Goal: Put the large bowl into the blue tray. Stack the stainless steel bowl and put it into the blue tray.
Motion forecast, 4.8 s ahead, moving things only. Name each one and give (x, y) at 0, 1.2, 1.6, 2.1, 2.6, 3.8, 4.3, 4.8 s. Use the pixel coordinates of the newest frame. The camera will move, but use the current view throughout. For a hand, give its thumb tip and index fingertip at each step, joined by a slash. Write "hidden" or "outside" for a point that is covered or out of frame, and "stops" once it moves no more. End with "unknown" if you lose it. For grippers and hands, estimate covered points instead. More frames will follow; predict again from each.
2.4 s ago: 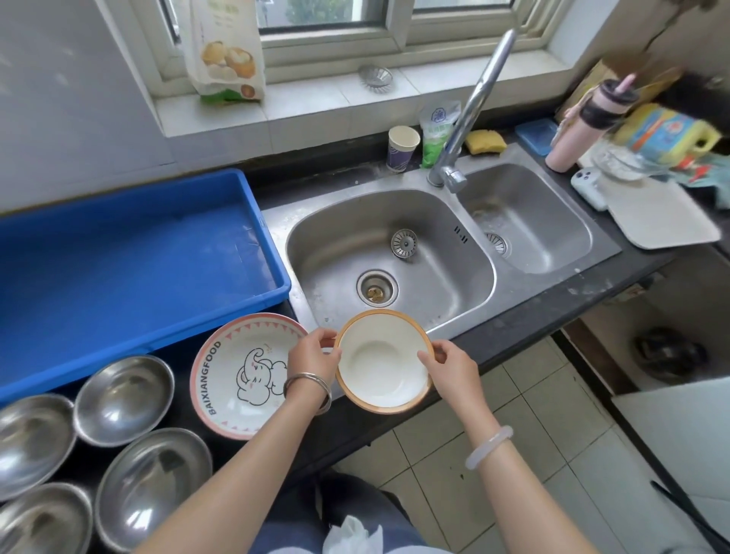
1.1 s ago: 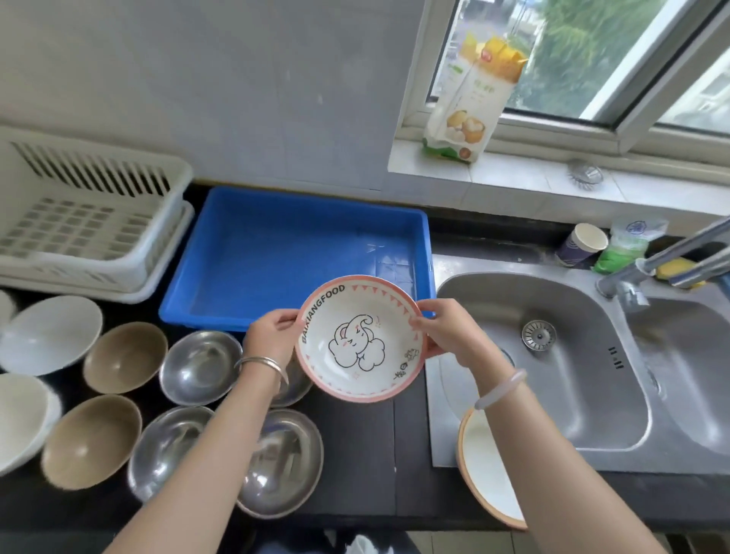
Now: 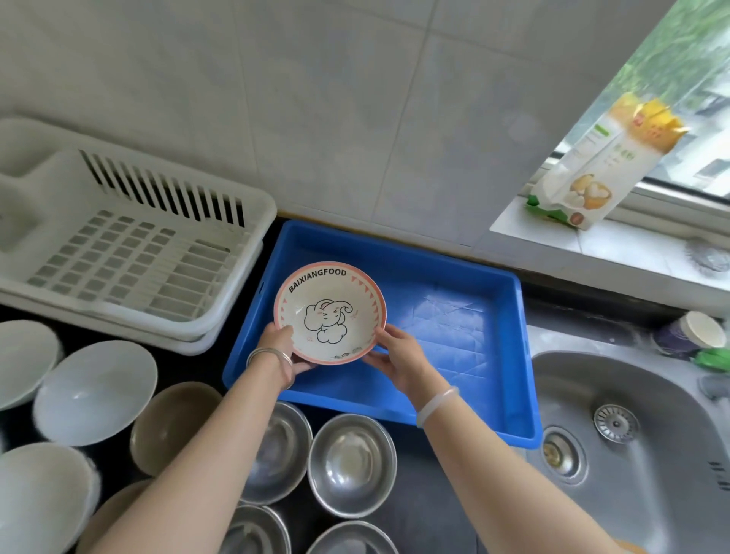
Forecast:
large orange-rimmed bowl: outside outside outside outside (598, 527) (328, 277) stops
left hand: (294, 332)/(296, 317) (340, 350)/(337, 343) (539, 522)/(525, 486) outside (517, 483)/(508, 452) (284, 280)/(288, 266) (286, 285)/(284, 271) (323, 478)/(319, 461)
right hand: (373, 330)/(363, 326) (403, 329)/(392, 328) (589, 502)/(576, 481) outside (626, 505)/(626, 490) (374, 280)/(369, 277) (376, 281)/(375, 275) (405, 431)/(400, 443)

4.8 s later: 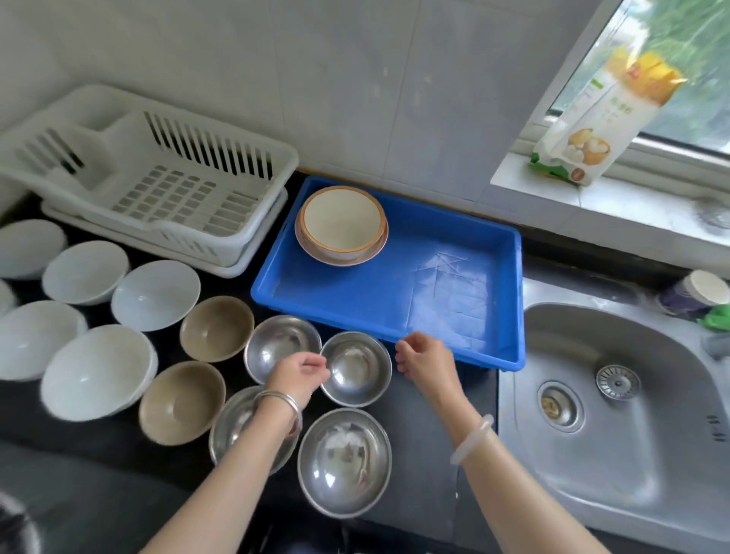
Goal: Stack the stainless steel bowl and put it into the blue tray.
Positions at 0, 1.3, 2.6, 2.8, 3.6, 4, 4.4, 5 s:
stainless steel bowl: (356, 368) (388, 398) (431, 286) (427, 273) (420, 241) stops
stainless steel bowl: (344, 461) (384, 438) (428, 322) (425, 304) (419, 269) (418, 265) (425, 263) (425, 263)
left hand: (328, 373)/(326, 363) (352, 382)/(355, 376) (402, 276)/(400, 272) (403, 269)/(400, 264) (402, 249)/(402, 253) (400, 243)/(399, 247) (376, 270)/(370, 268) (231, 435)/(216, 414)
right hand: (400, 345)/(394, 354) (431, 404)/(422, 398) (461, 290)/(460, 286) (454, 275)/(454, 273) (446, 245)/(444, 245) (447, 243)/(440, 244) (447, 262)/(436, 264) (311, 355)/(317, 341)

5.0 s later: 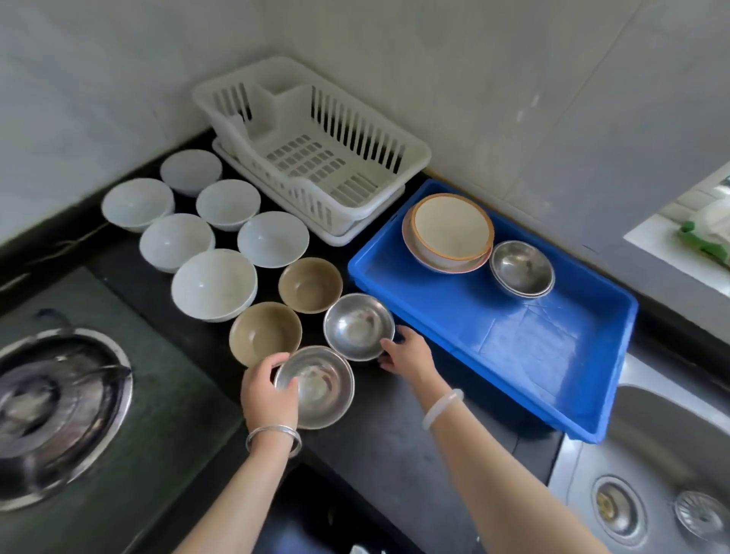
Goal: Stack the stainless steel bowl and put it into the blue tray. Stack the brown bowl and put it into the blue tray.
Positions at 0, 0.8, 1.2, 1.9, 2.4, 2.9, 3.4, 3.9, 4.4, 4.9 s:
stainless steel bowl: (358, 327) (319, 387) (322, 386) (497, 290) (534, 262) (528, 263) stops
brown bowl: (310, 284) (310, 284) (310, 284) (310, 284) (310, 284) (310, 284) (310, 284) (310, 284) (313, 287) (269, 327)
brown bowl: (265, 334) (265, 334) (265, 334) (265, 334) (265, 334) (265, 334) (265, 334) (265, 334) (266, 336) (247, 352)
left hand: (295, 378)/(290, 355) (277, 381)/(286, 383) (288, 387)/(291, 379) (465, 279)/(467, 280) (507, 261)/(504, 269) (511, 270)/(496, 265) (495, 276)/(486, 269) (317, 340)/(309, 318) (256, 361)/(234, 344) (225, 349)/(230, 347)
right hand: (381, 339)/(388, 329) (356, 376)/(355, 376) (352, 376)/(350, 368) (530, 296)/(522, 292) (566, 269)/(554, 270) (556, 272)/(544, 274) (566, 278)/(558, 273) (372, 314)/(367, 311) (336, 303)/(330, 299) (306, 319)/(300, 319)

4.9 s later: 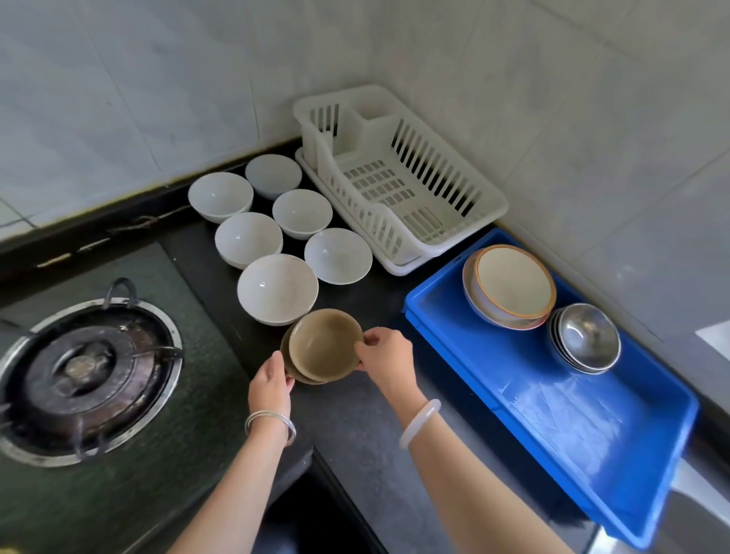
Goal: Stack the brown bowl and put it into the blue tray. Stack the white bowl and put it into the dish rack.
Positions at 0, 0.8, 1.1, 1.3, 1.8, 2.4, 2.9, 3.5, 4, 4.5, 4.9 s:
brown bowl: (326, 344) (347, 338) (464, 333) (549, 367) (618, 407) (636, 391) stops
white bowl: (338, 256) (338, 256) (338, 256) (338, 256) (338, 256) (338, 256) (338, 256) (338, 256) (338, 257) (312, 247) (276, 283)
white bowl: (277, 289) (277, 289) (277, 289) (277, 289) (277, 289) (277, 289) (277, 289) (277, 289) (279, 295) (279, 300) (283, 330)
left hand: (276, 354)/(277, 352) (313, 342)/(315, 330) (429, 326)/(440, 321) (516, 358)/(519, 350) (595, 402)/(597, 395) (614, 392)/(625, 383) (601, 391)/(590, 381) (400, 329)/(399, 310) (264, 314)/(238, 288) (245, 305)/(241, 291) (241, 297)/(240, 291)
right hand: (360, 343)/(355, 342) (370, 348)/(371, 337) (488, 352)/(477, 344) (567, 396)/(558, 386) (611, 435)/(607, 423) (642, 420)/(642, 411) (649, 417)/(636, 416) (445, 327)/(435, 328) (352, 275)/(358, 268) (343, 252)/(341, 253) (309, 275)/(307, 279)

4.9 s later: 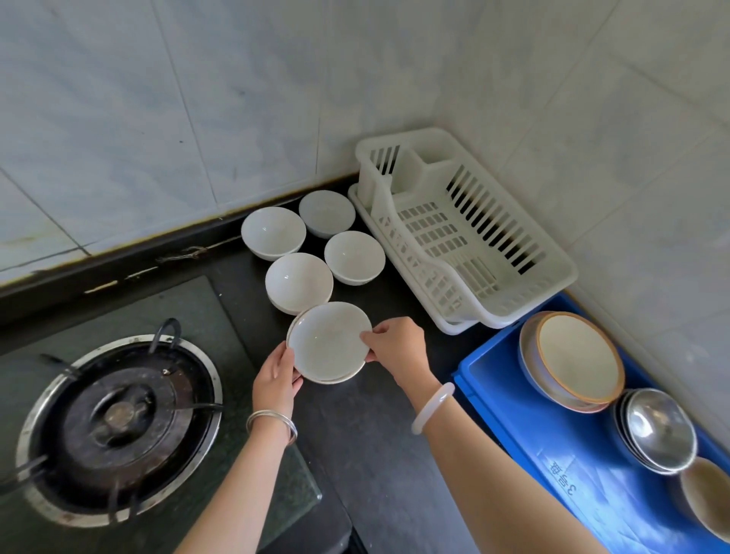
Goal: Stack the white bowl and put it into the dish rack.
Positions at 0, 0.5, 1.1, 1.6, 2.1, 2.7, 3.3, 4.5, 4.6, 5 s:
white bowl: (331, 340) (330, 343) (358, 298) (458, 192) (446, 204) stops
white bowl: (355, 257) (355, 257) (355, 257) (355, 257) (355, 257) (355, 257) (355, 257) (303, 272) (300, 276) (301, 281)
white bowl: (299, 282) (299, 282) (299, 282) (299, 282) (299, 282) (299, 282) (299, 282) (300, 309) (299, 311) (304, 315)
left hand: (291, 350)/(289, 340) (296, 356)/(291, 339) (318, 301)/(318, 288) (427, 186)/(428, 182) (418, 203)/(422, 198) (418, 195)/(414, 202) (358, 217)/(351, 213) (261, 279)/(272, 275) (268, 283)/(275, 277) (274, 286)/(271, 277)
right hand: (364, 333)/(363, 339) (362, 341)/(371, 335) (391, 303)/(386, 295) (480, 204)/(476, 206) (466, 211)/(461, 217) (478, 204)/(468, 212) (409, 216)/(399, 224) (334, 271)/(331, 273) (329, 274)/(326, 276) (330, 280)/(331, 276)

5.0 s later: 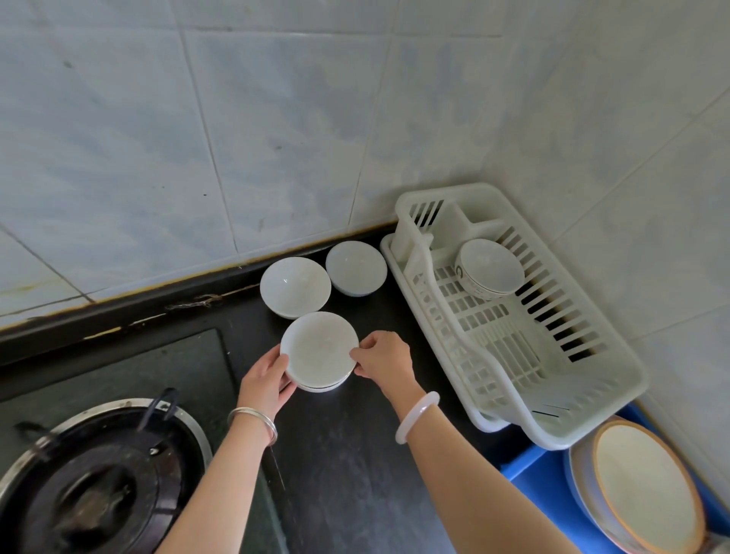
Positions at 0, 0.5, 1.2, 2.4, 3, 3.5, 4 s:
white bowl: (319, 348) (347, 332) (548, 323) (563, 344) (545, 344) stops
white bowl: (318, 387) (343, 373) (527, 359) (535, 373) stops
white bowl: (356, 267) (356, 267) (356, 267) (356, 267) (356, 267) (357, 268) (314, 271)
left hand: (288, 355)/(286, 342) (312, 334)/(313, 321) (507, 317)/(509, 310) (529, 326)/(530, 321) (322, 308)/(302, 286) (281, 311)/(260, 287) (268, 295)/(271, 290)
right hand: (352, 352)/(354, 349) (377, 326)/(372, 320) (579, 302)/(572, 327) (592, 329)/(585, 348) (395, 306)/(390, 318) (376, 288)/(373, 292) (347, 276)/(343, 279)

